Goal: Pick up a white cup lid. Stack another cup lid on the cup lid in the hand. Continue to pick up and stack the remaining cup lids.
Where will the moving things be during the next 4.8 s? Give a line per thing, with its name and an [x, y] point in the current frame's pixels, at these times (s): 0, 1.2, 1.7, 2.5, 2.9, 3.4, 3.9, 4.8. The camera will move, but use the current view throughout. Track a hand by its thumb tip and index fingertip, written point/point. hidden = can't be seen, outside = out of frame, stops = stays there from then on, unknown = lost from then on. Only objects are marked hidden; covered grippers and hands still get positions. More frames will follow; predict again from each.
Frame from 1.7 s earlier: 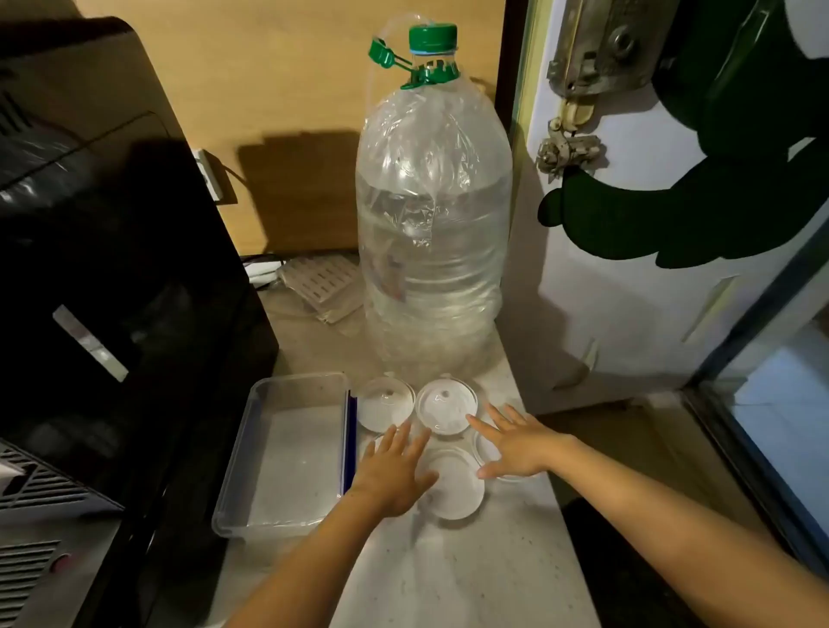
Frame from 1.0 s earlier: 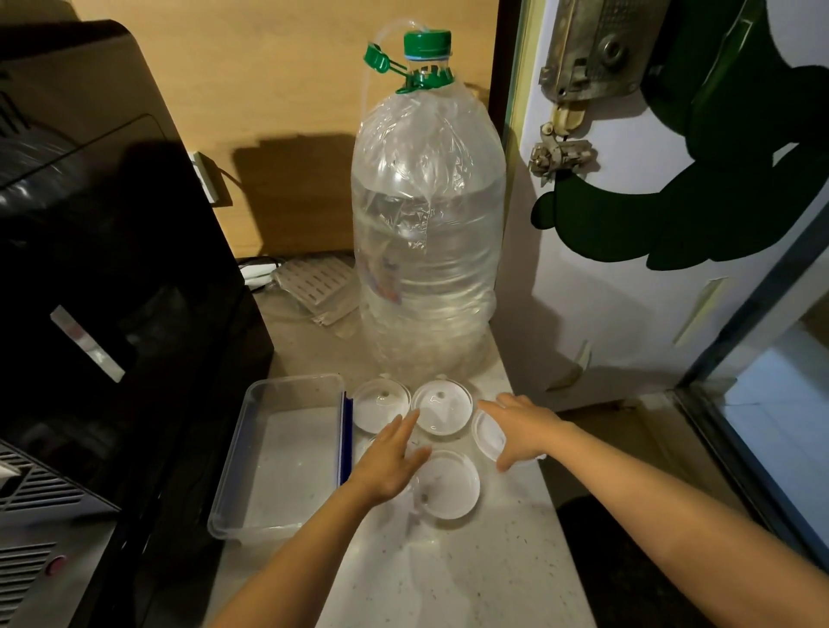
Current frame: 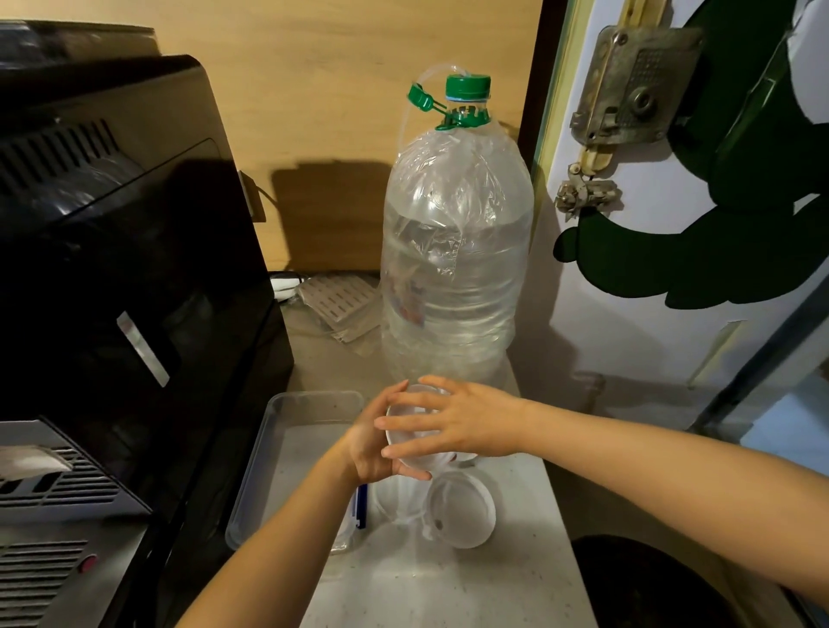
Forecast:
white cup lid: [417, 425] [355, 414] [388, 393] hidden hidden hidden hidden hidden
white cup lid: hidden [453, 426] [451, 350] [408, 373] [397, 371] [365, 383] [308, 392] [362, 370]
white cup lid: [400, 427] [400, 427] [400, 427] [400, 427] [400, 427] [400, 427] [388, 431] [424, 343]
left hand: [416, 386]/[449, 401] [342, 383]/[371, 386] [372, 362]/[402, 367] [394, 342]/[433, 349] [382, 346]/[419, 349] [349, 352]/[376, 354] [290, 361]/[315, 357] [340, 341]/[369, 342]
right hand: [466, 450]/[391, 441] [432, 451]/[467, 403] [432, 386]/[461, 318] [395, 418]/[408, 330] [375, 411]/[401, 336] [389, 400]/[415, 346] [368, 451]/[404, 397] [410, 378]/[441, 313]

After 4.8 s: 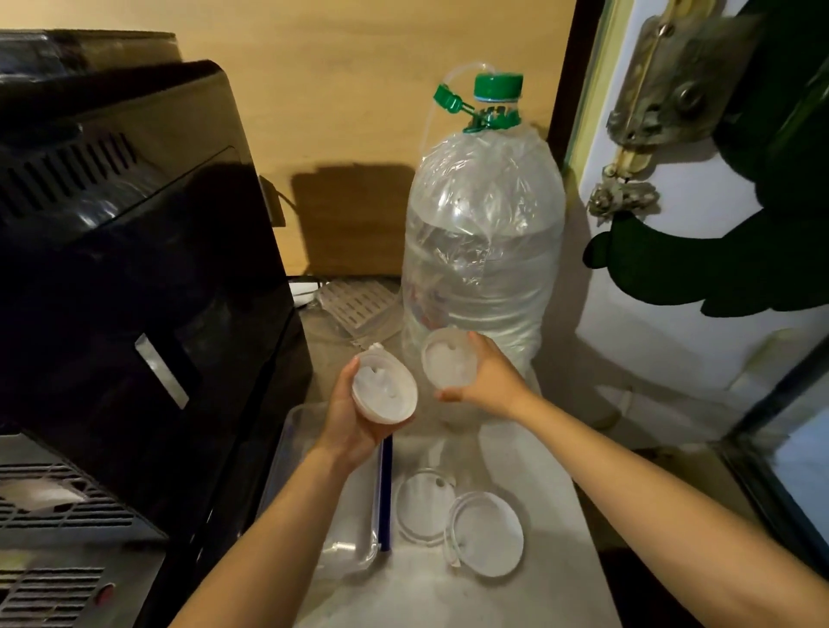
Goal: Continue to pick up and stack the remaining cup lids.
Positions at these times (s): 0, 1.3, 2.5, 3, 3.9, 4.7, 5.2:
white cup lid: [449, 359] [407, 406] [395, 485] [410, 473] hidden hidden hidden
white cup lid: [486, 533] [486, 533] [478, 527] [458, 428] [417, 442] [403, 456] [370, 465]
left hand: [361, 355]/[391, 356] [400, 373]/[425, 378] [381, 448]/[399, 436] [393, 427]/[424, 420] [390, 408]/[438, 414] [408, 451]/[432, 430] [372, 449]/[383, 426]
right hand: [434, 395]/[466, 325] [396, 456]/[390, 375] [484, 575]/[462, 478] [427, 447]/[455, 369] [383, 421]/[426, 414] [399, 433]/[415, 421] [446, 508]/[394, 474]

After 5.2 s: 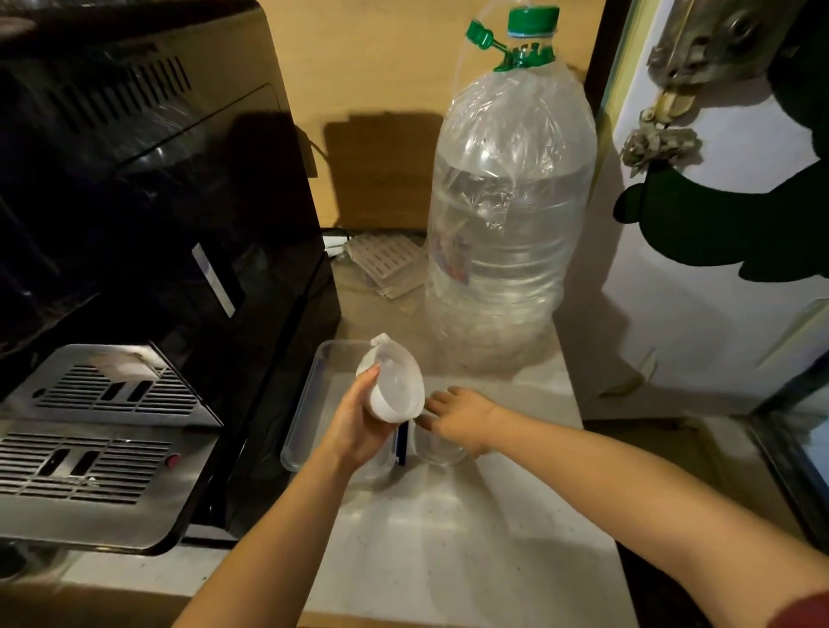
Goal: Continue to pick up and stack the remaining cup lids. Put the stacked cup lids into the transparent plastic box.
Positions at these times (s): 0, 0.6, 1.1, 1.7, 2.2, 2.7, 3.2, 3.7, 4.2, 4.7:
white cup lid: [391, 382] [378, 381] [392, 359] [428, 340] hidden hidden hidden hidden hidden hidden
white cup lid: [440, 438] [445, 428] [460, 340] [454, 294] [425, 334] [422, 340] [417, 350] [381, 353] [365, 386] [364, 409]
left hand: [393, 364]/[405, 355] [370, 366]/[389, 357] [388, 343]/[399, 336] [426, 318]/[444, 308] [414, 324]/[436, 314] [420, 333]/[438, 322] [416, 334]/[434, 330] [397, 339]/[381, 322] [389, 394]/[359, 363] [384, 431]/[359, 378]
right hand: [460, 436]/[414, 404] [446, 447]/[404, 422] [460, 367]/[447, 300] [432, 315]/[484, 279] [406, 359]/[448, 308] [408, 360]/[437, 329] [398, 367]/[423, 356] [377, 372]/[389, 358] [362, 379]/[365, 364] [383, 378]/[383, 355]

